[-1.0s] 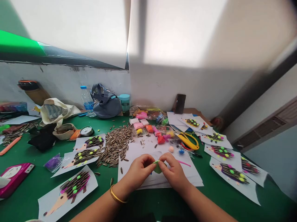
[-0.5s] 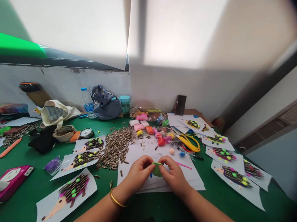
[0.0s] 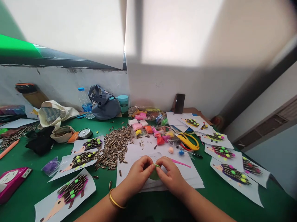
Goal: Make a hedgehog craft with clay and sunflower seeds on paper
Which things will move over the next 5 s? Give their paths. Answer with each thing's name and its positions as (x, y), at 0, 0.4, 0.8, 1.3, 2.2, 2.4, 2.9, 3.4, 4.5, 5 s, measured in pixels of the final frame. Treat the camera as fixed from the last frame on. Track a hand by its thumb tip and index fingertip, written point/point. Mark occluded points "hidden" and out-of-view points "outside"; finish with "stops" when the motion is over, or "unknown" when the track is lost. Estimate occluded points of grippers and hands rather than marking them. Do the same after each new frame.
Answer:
flat green clay piece: (155, 171) (154, 166) (154, 169) (155, 167) (157, 166) (157, 168) (158, 170) (156, 168) (156, 165) (155, 168)

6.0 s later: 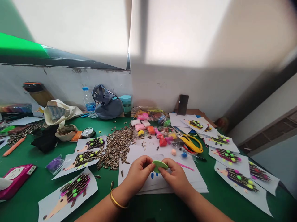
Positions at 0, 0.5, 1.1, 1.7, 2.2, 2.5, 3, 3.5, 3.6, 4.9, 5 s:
flat green clay piece: (159, 166) (158, 168) (159, 163) (158, 163) (154, 161) (154, 163) (153, 167) (154, 163) (155, 158) (152, 166) (152, 166)
left hand: (156, 164)/(154, 165) (156, 163)/(155, 166) (154, 160)/(154, 159) (146, 156)/(146, 152) (154, 162)/(150, 162) (154, 165)/(154, 163) (153, 160)/(152, 164) (153, 162)/(153, 159) (150, 159)/(150, 153) (149, 168)/(147, 165) (150, 169)/(148, 167)
right hand: (159, 168)/(160, 171) (158, 169)/(157, 171) (163, 160)/(160, 160) (161, 160)/(159, 160) (157, 160)/(155, 159) (156, 166)/(155, 165) (156, 164)/(155, 165) (158, 158)/(157, 159) (159, 156)/(157, 156) (157, 162)/(155, 163) (157, 163)/(155, 163)

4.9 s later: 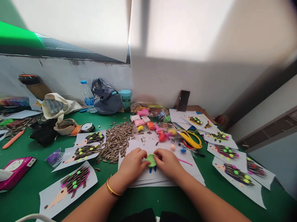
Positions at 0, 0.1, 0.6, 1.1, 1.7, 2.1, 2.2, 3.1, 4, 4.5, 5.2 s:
left hand: (147, 162)/(146, 159) (149, 163)/(147, 161) (149, 164)/(149, 159) (149, 164)/(152, 157) (149, 165)/(152, 158) (149, 165)/(151, 157) (149, 164)/(151, 155) (140, 154)/(144, 154) stops
right hand: (155, 157)/(153, 158) (155, 157)/(154, 158) (159, 156)/(155, 156) (159, 157)/(158, 157) (160, 164)/(154, 156) (159, 165)/(153, 157) (158, 165)/(153, 157) (153, 166)/(148, 159) (151, 165)/(146, 162) (152, 169)/(146, 166) (151, 169)/(145, 166)

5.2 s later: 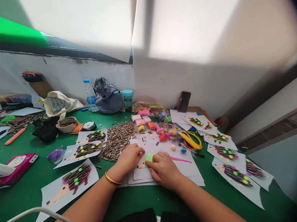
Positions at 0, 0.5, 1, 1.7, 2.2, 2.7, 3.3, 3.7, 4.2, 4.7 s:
right hand: (152, 168)/(145, 164) (154, 170)/(148, 167) (153, 171)/(146, 167) (152, 170)/(146, 166) (152, 166)/(146, 161) (152, 164)/(146, 158) (153, 163)/(147, 158) (155, 161)/(150, 157) stops

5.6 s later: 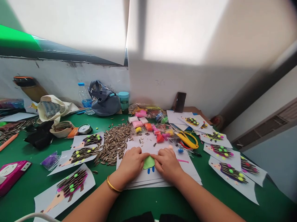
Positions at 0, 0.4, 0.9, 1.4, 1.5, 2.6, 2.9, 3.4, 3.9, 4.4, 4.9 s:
right hand: (156, 159)/(151, 157) (157, 160)/(152, 157) (160, 160)/(154, 156) (159, 162)/(152, 156) (159, 161)/(153, 155) (162, 164)/(154, 160) (162, 166)/(154, 162) (162, 168)/(154, 165) (163, 165)/(155, 161) (162, 163)/(155, 158) (160, 162)/(154, 156)

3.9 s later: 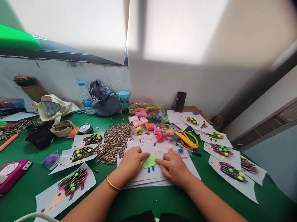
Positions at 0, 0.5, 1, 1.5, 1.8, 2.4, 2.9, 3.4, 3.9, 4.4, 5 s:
left hand: (143, 159)/(150, 155) (144, 158)/(151, 155) (144, 159)/(151, 154) (143, 158)/(150, 154) (142, 157)/(148, 153) (142, 156)/(148, 154) (142, 156)/(148, 153) (139, 154)/(146, 149) stops
right hand: (163, 165)/(155, 161) (162, 162)/(155, 157) (160, 161)/(154, 155) (160, 162)/(153, 157) (160, 168)/(153, 165) (156, 171)/(149, 167) (152, 173)/(146, 169) (151, 171)/(145, 163) (148, 166)/(144, 163) (149, 164)/(144, 160) (148, 166)/(143, 162)

